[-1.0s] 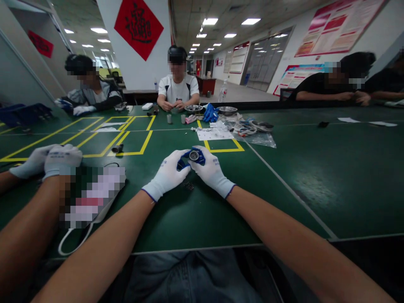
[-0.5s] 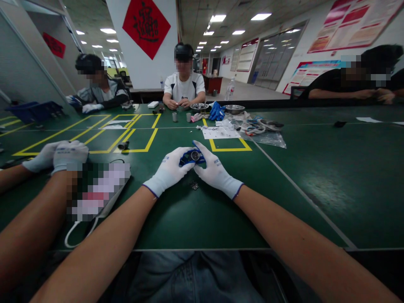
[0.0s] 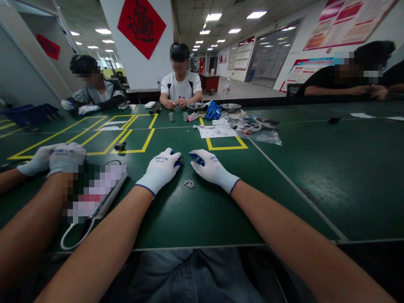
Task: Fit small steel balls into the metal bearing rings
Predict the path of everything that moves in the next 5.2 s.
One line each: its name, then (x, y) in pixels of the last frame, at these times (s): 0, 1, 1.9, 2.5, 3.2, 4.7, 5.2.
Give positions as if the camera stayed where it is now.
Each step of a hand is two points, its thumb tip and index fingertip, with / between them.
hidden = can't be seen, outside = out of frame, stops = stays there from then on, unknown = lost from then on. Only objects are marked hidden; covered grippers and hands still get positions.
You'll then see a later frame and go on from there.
metal bearing ring with shaft: (181, 161) (180, 157) (179, 148) (177, 139) (167, 131) hidden hidden
metal bearing ring with shaft: (120, 146) (120, 146) (120, 146) (120, 146) (120, 146) hidden (185, 139)
left hand: (179, 164)/(180, 157) (183, 168)/(182, 166) (187, 163)/(184, 156) (193, 154)/(187, 146) (184, 136)/(176, 134) (144, 146)/(138, 142) (189, 151)/(188, 143)
right hand: (191, 162)/(188, 154) (192, 162)/(188, 158) (191, 163)/(187, 160) (192, 165)/(188, 163) (193, 168)/(188, 165) (191, 169)/(186, 168) (195, 161)/(198, 146)

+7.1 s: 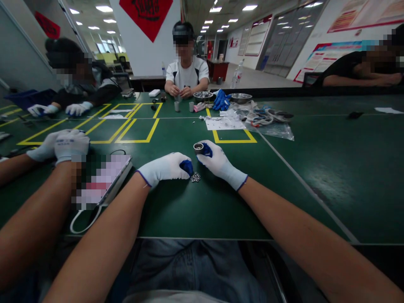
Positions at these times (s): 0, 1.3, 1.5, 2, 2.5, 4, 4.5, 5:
left hand: (190, 179)/(191, 175) (190, 156)/(191, 152) (195, 154)/(196, 149) (195, 158)/(194, 157) (196, 162)/(193, 159) (196, 158)/(195, 160) (195, 158)/(194, 160) (198, 155)/(197, 157)
right hand: (199, 155)/(195, 149) (200, 159)/(194, 151) (200, 159)/(193, 151) (199, 161)/(192, 156) (199, 162)/(191, 159) (197, 161)/(192, 154) (197, 161)/(192, 154) (199, 160)/(194, 151)

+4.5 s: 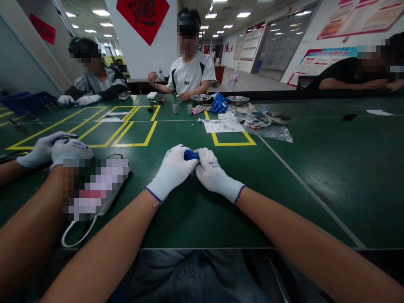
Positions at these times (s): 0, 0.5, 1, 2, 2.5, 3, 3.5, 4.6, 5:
metal bearing ring with shaft: hidden hidden (208, 148) hidden hidden hidden (201, 155) (198, 160) (198, 162)
left hand: (194, 162)/(193, 164) (197, 159)/(196, 160) (190, 166)/(192, 165) (102, 143)/(109, 150) unknown
right hand: (196, 165)/(191, 158) (198, 164)/(193, 154) (207, 154)/(205, 148) unknown

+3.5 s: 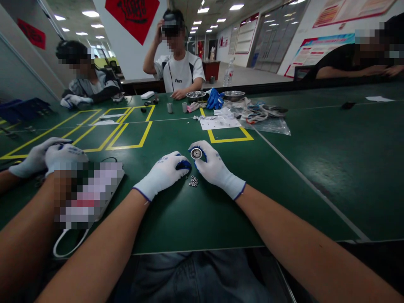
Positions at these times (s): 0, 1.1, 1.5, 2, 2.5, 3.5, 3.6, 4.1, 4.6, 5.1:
left hand: (186, 169)/(188, 168) (192, 161)/(189, 162) (192, 163)/(188, 165) (192, 160)/(191, 165) (191, 160)/(184, 159) (195, 162)/(188, 162) stops
right hand: (197, 159)/(190, 152) (191, 166)/(185, 160) (188, 167)/(184, 162) (191, 166)/(185, 162) (187, 165)/(182, 157) (189, 164)/(185, 162) stops

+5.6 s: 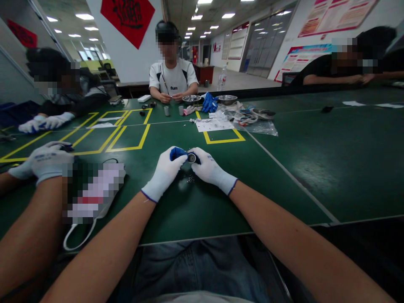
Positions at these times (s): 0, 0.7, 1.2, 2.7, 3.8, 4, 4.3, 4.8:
left hand: (186, 158)/(184, 158) (183, 177)/(184, 174) (183, 159)/(184, 153) (181, 160)/(180, 160) (183, 157)/(184, 153) (183, 156)/(184, 153) (187, 158)/(187, 156) (191, 159)/(190, 159)
right hand: (191, 163)/(185, 160) (190, 161)/(184, 153) (190, 164)/(184, 157) (191, 159)/(186, 153) (186, 160)/(185, 154) (185, 160)/(188, 154) (186, 162)/(192, 154) (189, 160)/(191, 159)

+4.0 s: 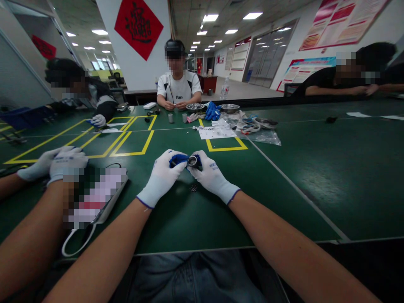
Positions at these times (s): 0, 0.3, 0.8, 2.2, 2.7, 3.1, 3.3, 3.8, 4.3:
metal bearing ring with shaft: (193, 161) (195, 164) (199, 164) hidden hidden (197, 163) (197, 162) (188, 158) (182, 164)
left hand: (186, 162)/(187, 159) (189, 164)/(190, 162) (193, 166)/(193, 165) (193, 173)/(192, 173) (193, 169)/(194, 168) (192, 168)/(191, 155) (196, 171)/(194, 159) (188, 162)/(188, 157) (183, 169)/(184, 158)
right hand: (187, 166)/(190, 160) (189, 168)/(194, 161) (191, 167)/(194, 165) (189, 174)/(190, 170) (192, 171)/(191, 168) (191, 167)/(192, 158) (188, 169)/(191, 150) (191, 167)/(189, 155) (193, 164)/(191, 157)

